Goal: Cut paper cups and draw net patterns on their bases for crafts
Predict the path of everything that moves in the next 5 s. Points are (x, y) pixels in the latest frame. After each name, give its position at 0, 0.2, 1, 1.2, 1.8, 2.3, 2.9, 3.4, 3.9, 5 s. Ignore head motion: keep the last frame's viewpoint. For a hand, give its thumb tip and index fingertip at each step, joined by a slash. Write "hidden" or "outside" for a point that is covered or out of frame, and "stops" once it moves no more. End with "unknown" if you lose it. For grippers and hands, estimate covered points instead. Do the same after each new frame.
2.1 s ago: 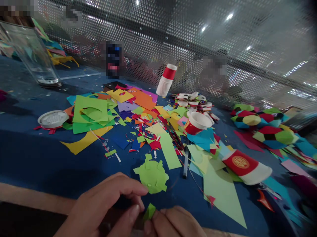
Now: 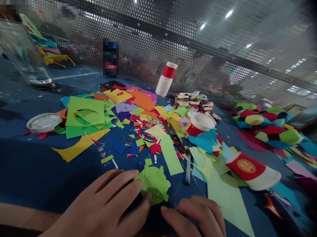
green paper turtle with white cup base: (153, 183) (153, 183) (151, 178) (151, 178) (148, 175) (153, 176) (154, 176) (151, 175) (156, 177) (153, 178)
left hand: (147, 236)/(150, 200) (142, 216)/(150, 199) unknown

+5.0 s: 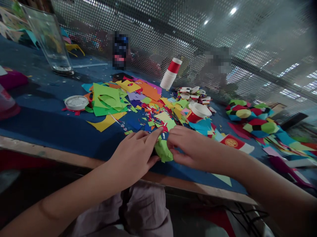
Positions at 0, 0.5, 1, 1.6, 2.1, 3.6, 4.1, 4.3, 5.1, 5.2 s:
green paper turtle with white cup base: (163, 149) (165, 150) (165, 149) (168, 137) (175, 146) (162, 160) stops
clear pen with black cap: (190, 141) (190, 141) (190, 141) (190, 141) hidden (250, 104) (209, 114) (214, 104) (199, 112) (200, 111)
left hand: (154, 153)/(161, 129) (155, 154)/(161, 129) (154, 155)/(162, 130) (157, 146)/(161, 125) (153, 154)/(162, 135) (156, 166)/(163, 151) (153, 153)/(160, 139) (149, 147)/(159, 136) (193, 114)/(191, 109) (191, 112)/(187, 118)
right hand: (168, 150)/(173, 155) (199, 138)/(201, 145) unknown

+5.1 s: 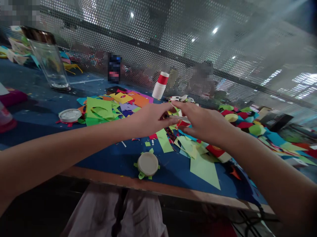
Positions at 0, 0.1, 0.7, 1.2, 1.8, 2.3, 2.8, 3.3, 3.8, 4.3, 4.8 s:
clear pen with black cap: (179, 118) (180, 118) (187, 106) (178, 100) (191, 110) (198, 123) (197, 120) (196, 118) (196, 122) (197, 128) (196, 127)
left hand: (173, 120)/(173, 116) (172, 119)/(170, 124) (168, 115)/(164, 123) (163, 110)/(162, 120) (172, 122)/(166, 133) (174, 130)/(166, 144) (176, 130)/(165, 143) (173, 128)/(162, 142) (175, 132)/(161, 144) (174, 133)/(161, 143) (175, 131)/(158, 142)
right hand: (182, 125)/(172, 101) (179, 127)/(172, 100) (175, 121)/(177, 136) (210, 118)/(237, 102) (239, 116)/(238, 137) (196, 126)/(196, 136) (180, 128)/(179, 127) (230, 123)/(207, 138) (211, 126)/(202, 134) (198, 128)/(191, 123) (196, 129)/(191, 125)

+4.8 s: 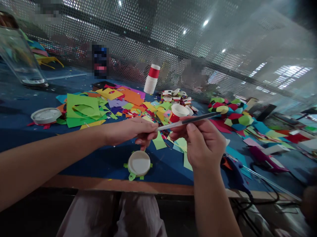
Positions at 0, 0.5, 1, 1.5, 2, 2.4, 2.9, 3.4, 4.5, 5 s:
clear pen with black cap: (187, 121) (187, 124) (183, 120) (185, 124) (183, 126) (187, 130) (186, 130) (184, 130) (187, 123) (179, 125)
left hand: (166, 127)/(148, 140) (164, 124)/(148, 139) (163, 124)/(147, 139) (163, 129)/(146, 142) (164, 131)/(143, 142) (165, 132)/(145, 143) (167, 133)/(145, 144) (171, 135)/(143, 145) (172, 126)/(147, 141) (167, 125)/(145, 138)
right hand: (187, 123)/(182, 119) (185, 124)/(179, 123) (183, 121)/(176, 129) (183, 126)/(182, 136) (182, 129)/(180, 139) (185, 132)/(180, 138) (184, 132)/(181, 139) (179, 131)/(177, 140) (189, 123)/(187, 127) (182, 126)/(184, 129)

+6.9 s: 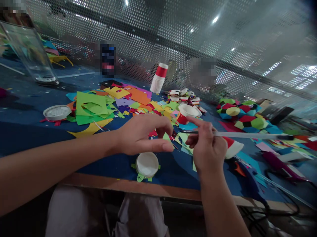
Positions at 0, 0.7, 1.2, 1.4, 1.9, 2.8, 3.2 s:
clear pen with black cap: (230, 134) (187, 149) (178, 154) (178, 154) (176, 157) (192, 155) (196, 147)
left hand: (180, 147)/(170, 138) (142, 178)/(158, 138) (143, 174)/(161, 137) (144, 174)/(161, 138) (143, 174)/(161, 142) (139, 173)/(161, 145) (140, 174)/(159, 146)
right hand: (200, 121)/(184, 119) (160, 151)/(168, 152) (154, 151)/(161, 154) (153, 151)/(159, 156) (149, 158)/(158, 161) (165, 158)/(171, 161) (161, 155)/(170, 155)

